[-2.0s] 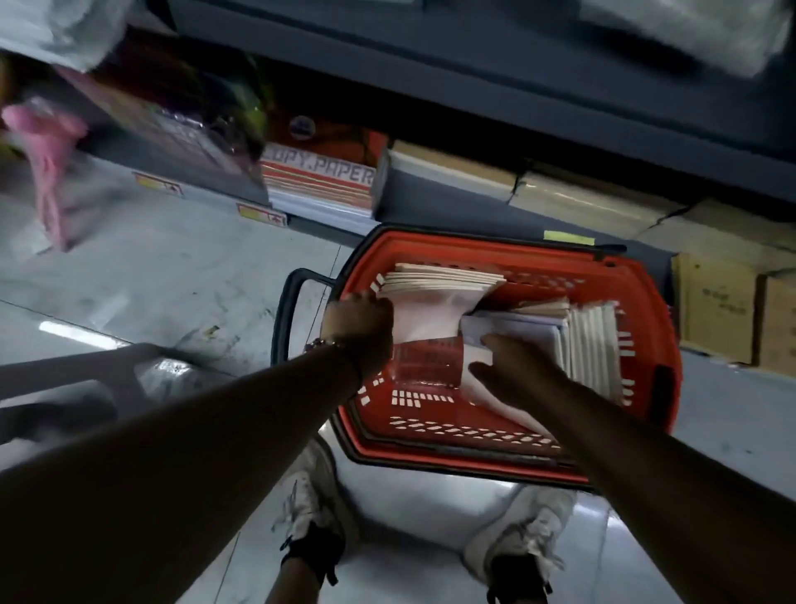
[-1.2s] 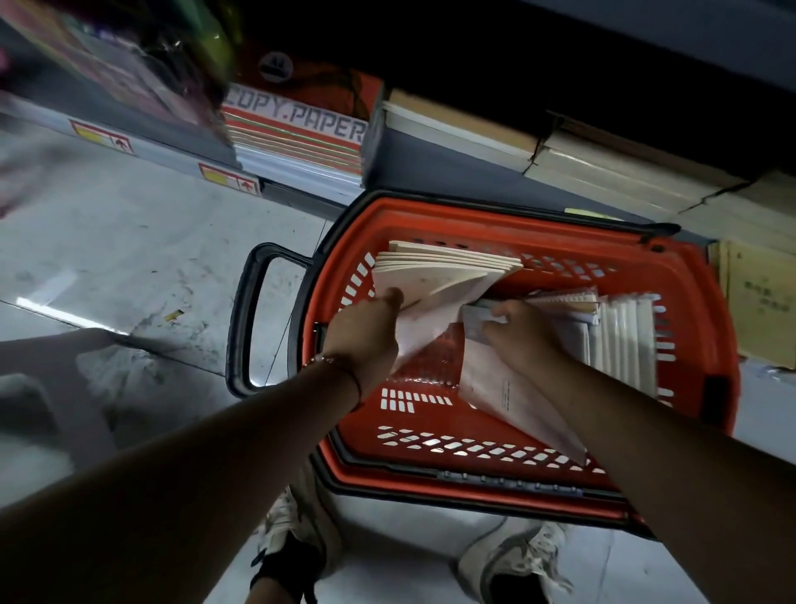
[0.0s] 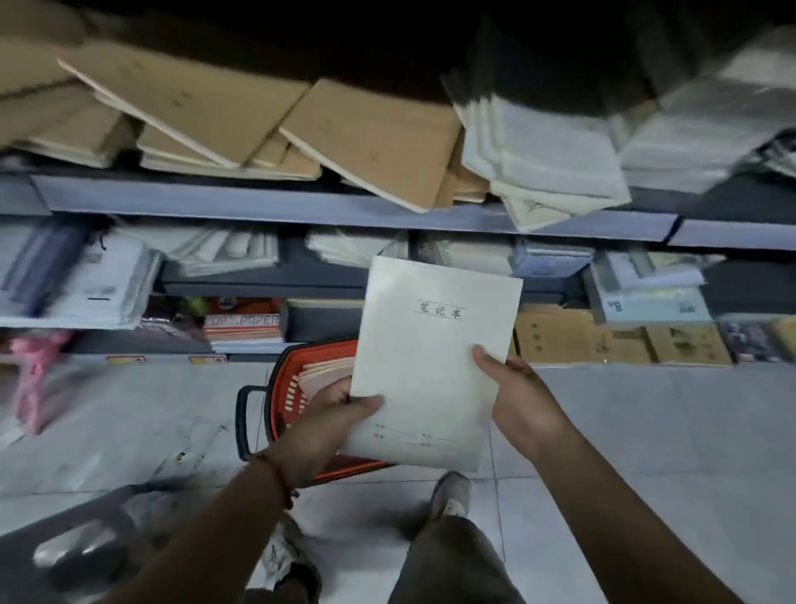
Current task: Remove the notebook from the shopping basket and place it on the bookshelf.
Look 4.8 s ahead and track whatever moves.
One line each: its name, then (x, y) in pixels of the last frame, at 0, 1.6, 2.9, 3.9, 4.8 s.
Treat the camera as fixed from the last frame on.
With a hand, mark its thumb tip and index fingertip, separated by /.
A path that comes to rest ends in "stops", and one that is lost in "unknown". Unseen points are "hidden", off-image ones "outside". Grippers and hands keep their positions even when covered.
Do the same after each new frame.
white notebook: (432, 364) (554, 131) hidden hidden (569, 122)
white notebook: (326, 381) (326, 381) (326, 381) (347, 384) (379, 374)
left hand: (379, 399)/(388, 384) (533, 212)/(523, 165) (296, 425)/(292, 421) (322, 396)/(327, 394) (339, 372)/(348, 359)
right hand: (471, 350)/(459, 342) (602, 187)/(613, 159) (369, 412)/(371, 395) (360, 394)/(367, 379) (424, 365)/(415, 358)

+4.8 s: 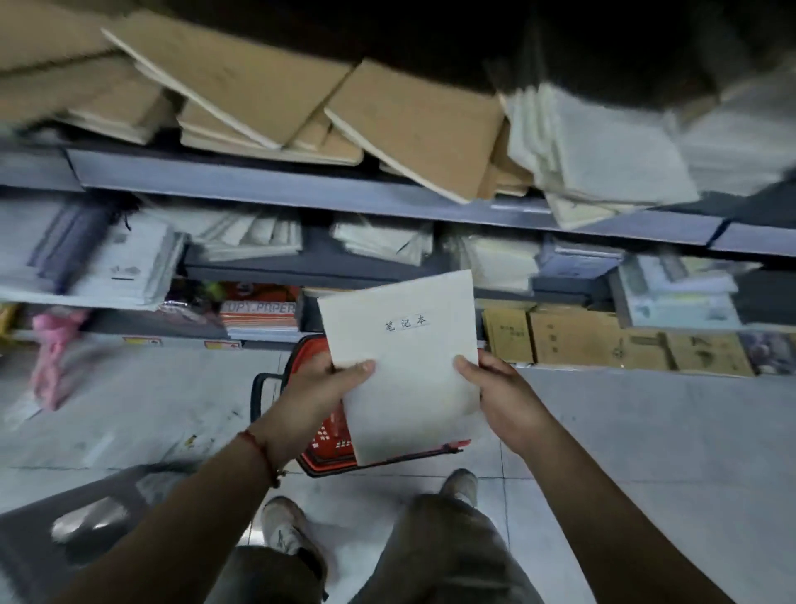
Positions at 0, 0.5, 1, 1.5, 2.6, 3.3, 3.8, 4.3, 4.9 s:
white notebook: (404, 367) (553, 304) (581, 246) (617, 142) (616, 132) (586, 149) stops
left hand: (370, 364)/(379, 351) (482, 351)/(491, 339) (516, 285)/(530, 276) (602, 187)/(600, 135) (561, 158)/(564, 125) (332, 411)/(333, 407) unknown
right hand: (455, 361)/(444, 353) (646, 305)/(622, 294) (660, 314)/(648, 283) (686, 185)/(678, 173) (656, 186)/(648, 155) (427, 393)/(421, 369) (415, 390)/(416, 372) (371, 378)/(369, 366) (372, 373)/(371, 362)

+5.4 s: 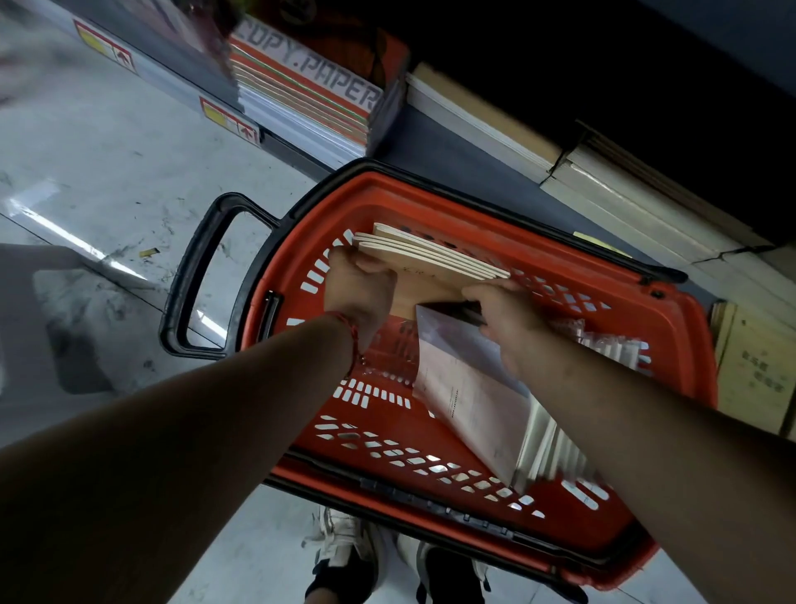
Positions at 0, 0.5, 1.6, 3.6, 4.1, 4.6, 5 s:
left hand: (386, 267)/(365, 247) (399, 264)/(400, 248) unknown

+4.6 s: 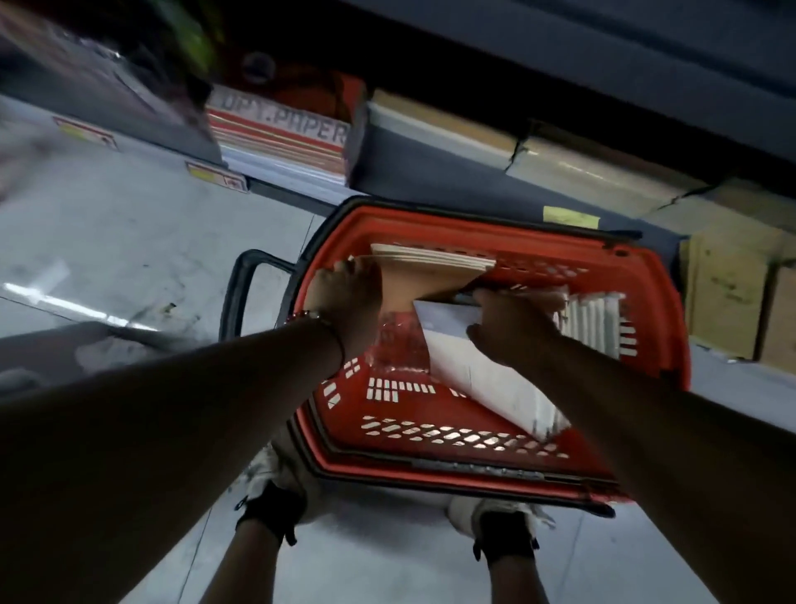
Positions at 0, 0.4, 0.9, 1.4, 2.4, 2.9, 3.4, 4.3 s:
brown kraft notebook: (420, 284) (425, 282) (433, 293) (442, 291) hidden hidden hidden hidden
left hand: (367, 297)/(368, 261) (386, 313)/(377, 260) (382, 307)/(389, 305) (338, 281)/(367, 275) unknown
right hand: (473, 325)/(472, 296) (480, 304)/(477, 282) (464, 303)/(460, 293) (503, 324)/(504, 281) unknown

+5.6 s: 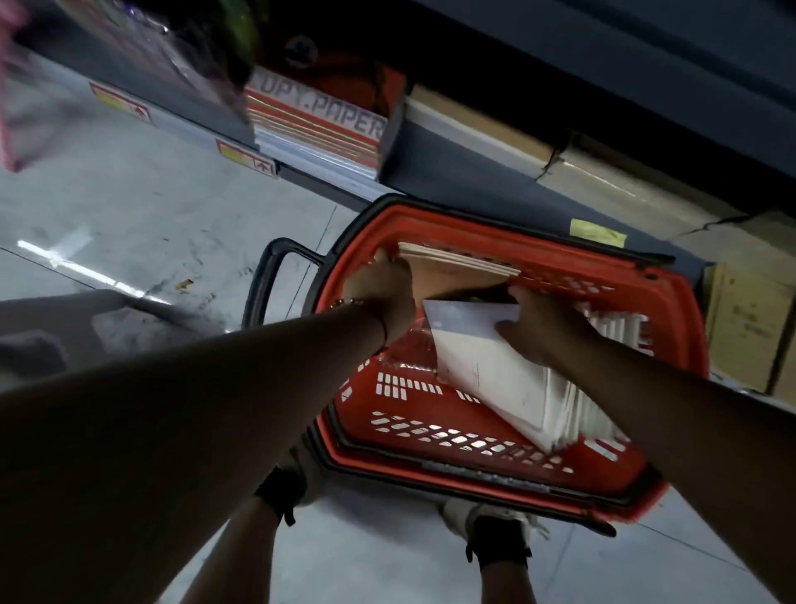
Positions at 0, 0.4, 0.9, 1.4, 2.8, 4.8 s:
brown kraft notebook: (448, 280) (456, 283) (454, 297) (513, 405) hidden hidden
left hand: (398, 288)/(395, 252) (400, 287)/(404, 258) (405, 302)/(411, 297) (454, 250)/(478, 283) unknown
right hand: (496, 322)/(509, 292) (497, 306)/(504, 287) (505, 317)/(522, 288) (552, 375)/(548, 342) unknown

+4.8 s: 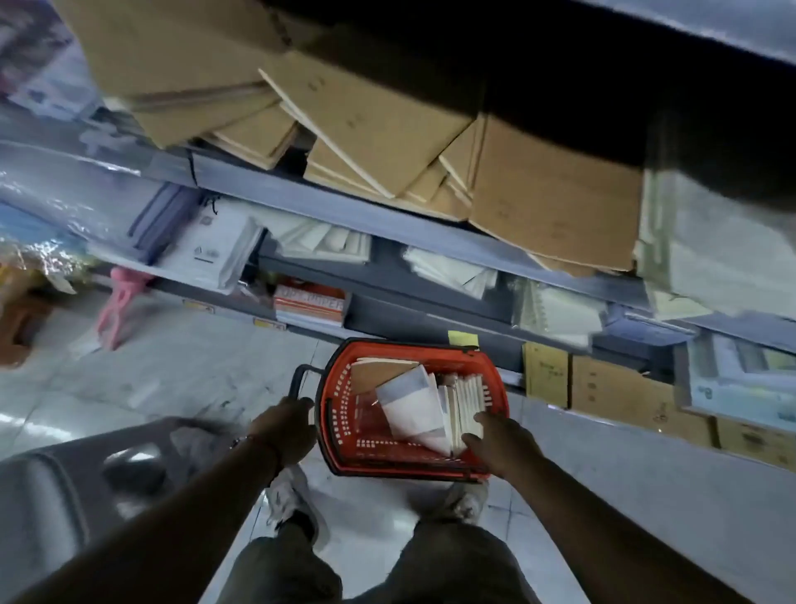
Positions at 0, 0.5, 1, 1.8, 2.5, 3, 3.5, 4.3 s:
brown kraft notebook: (373, 376) (373, 376) (381, 372) (383, 383) (459, 414) (557, 358) (589, 255) (604, 167)
right hand: (460, 432)/(473, 414) (422, 409)/(431, 392) (406, 386)/(411, 372) (406, 372)/(405, 367) (516, 388)/(503, 375) (619, 371)/(599, 347) (620, 316)/(620, 292) (625, 223)/(644, 192)

